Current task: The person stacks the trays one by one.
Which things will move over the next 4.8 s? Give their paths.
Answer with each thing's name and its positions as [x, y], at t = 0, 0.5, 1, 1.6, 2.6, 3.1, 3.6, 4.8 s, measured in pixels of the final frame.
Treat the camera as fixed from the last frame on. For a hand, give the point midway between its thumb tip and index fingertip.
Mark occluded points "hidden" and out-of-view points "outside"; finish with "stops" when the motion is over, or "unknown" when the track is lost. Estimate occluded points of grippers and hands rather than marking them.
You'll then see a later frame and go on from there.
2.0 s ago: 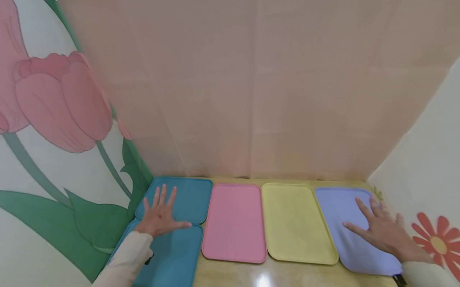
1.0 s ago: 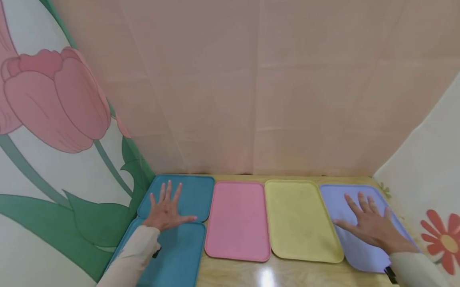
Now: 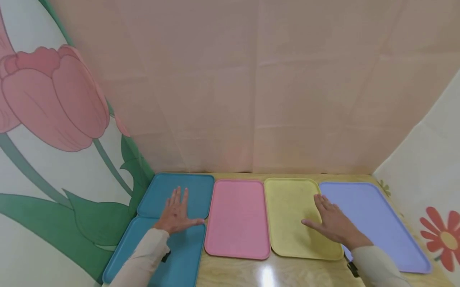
left hand: [203, 204] [206, 207] [209, 208] [215, 212] [218, 217] [217, 216] [218, 215] [221, 215]
right hand: [319, 208] [306, 208] [294, 208] [284, 210] [278, 215] [278, 217] [278, 217] [282, 215]

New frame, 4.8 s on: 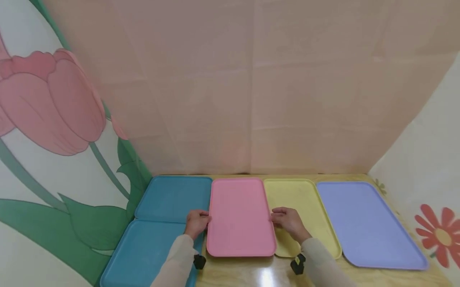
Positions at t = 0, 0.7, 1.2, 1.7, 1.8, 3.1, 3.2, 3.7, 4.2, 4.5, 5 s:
pink tray: [240, 216] [257, 214] [271, 213] [284, 213] [287, 213] [300, 215] [300, 216] [299, 216] [298, 216] [297, 217] [290, 218]
left hand: [219, 217] [235, 215] [249, 215] [262, 216] [265, 215] [279, 219] [278, 219] [278, 219] [277, 220] [276, 220] [268, 221]
right hand: [280, 215] [298, 214] [313, 214] [327, 214] [330, 214] [343, 215] [343, 216] [341, 215] [340, 217] [340, 217] [331, 219]

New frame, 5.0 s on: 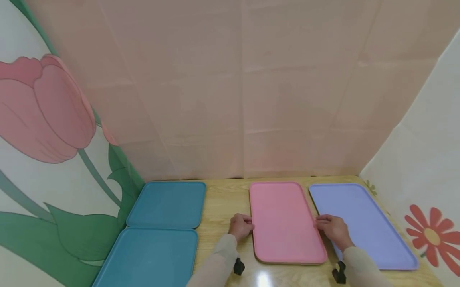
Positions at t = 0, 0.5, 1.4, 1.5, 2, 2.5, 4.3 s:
pink tray: [284, 222] [272, 223] [257, 225] stops
yellow tray: [284, 224] [272, 226] [257, 228] [257, 228] hidden hidden hidden
left hand: [262, 225] [250, 227] [234, 228] [232, 228] [195, 226] [157, 237] unknown
right hand: [325, 221] [312, 223] [297, 225] [298, 223] [273, 218] [249, 229] [202, 267]

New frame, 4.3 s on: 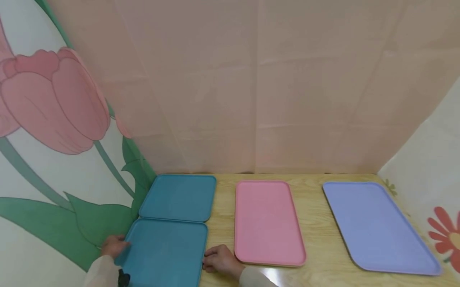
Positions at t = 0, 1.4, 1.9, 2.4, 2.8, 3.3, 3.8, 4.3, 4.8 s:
teal tray: [161, 254] hidden [177, 242] [185, 238] [191, 235] [199, 231] [205, 227] [210, 225] [216, 224]

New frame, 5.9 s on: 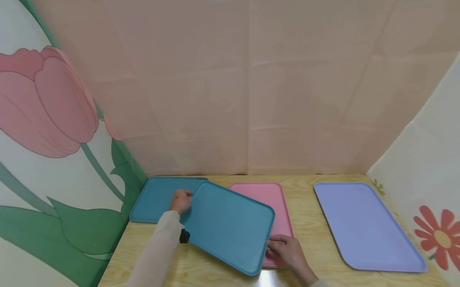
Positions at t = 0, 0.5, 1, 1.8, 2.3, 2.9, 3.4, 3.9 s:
teal tray: [229, 226] [235, 226] [243, 228] [250, 231] stops
left hand: [198, 197] [205, 197] [211, 198] [219, 201] [221, 202] [222, 204] [217, 207] [211, 233]
right hand: [276, 241] [285, 240] [293, 243] [303, 246] [305, 246] [306, 247] [310, 243] [303, 213]

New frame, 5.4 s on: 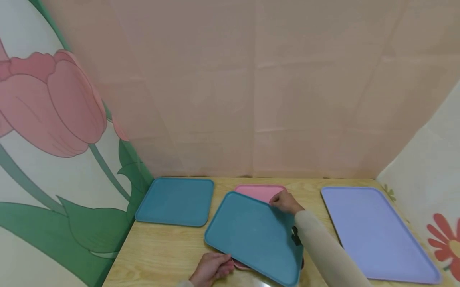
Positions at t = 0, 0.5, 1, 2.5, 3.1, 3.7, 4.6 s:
teal tray: [255, 237] [256, 237] [256, 234] [258, 229] [263, 225] stops
left hand: [242, 259] [242, 258] [236, 248] [230, 220] [236, 212] [239, 212] [241, 213]

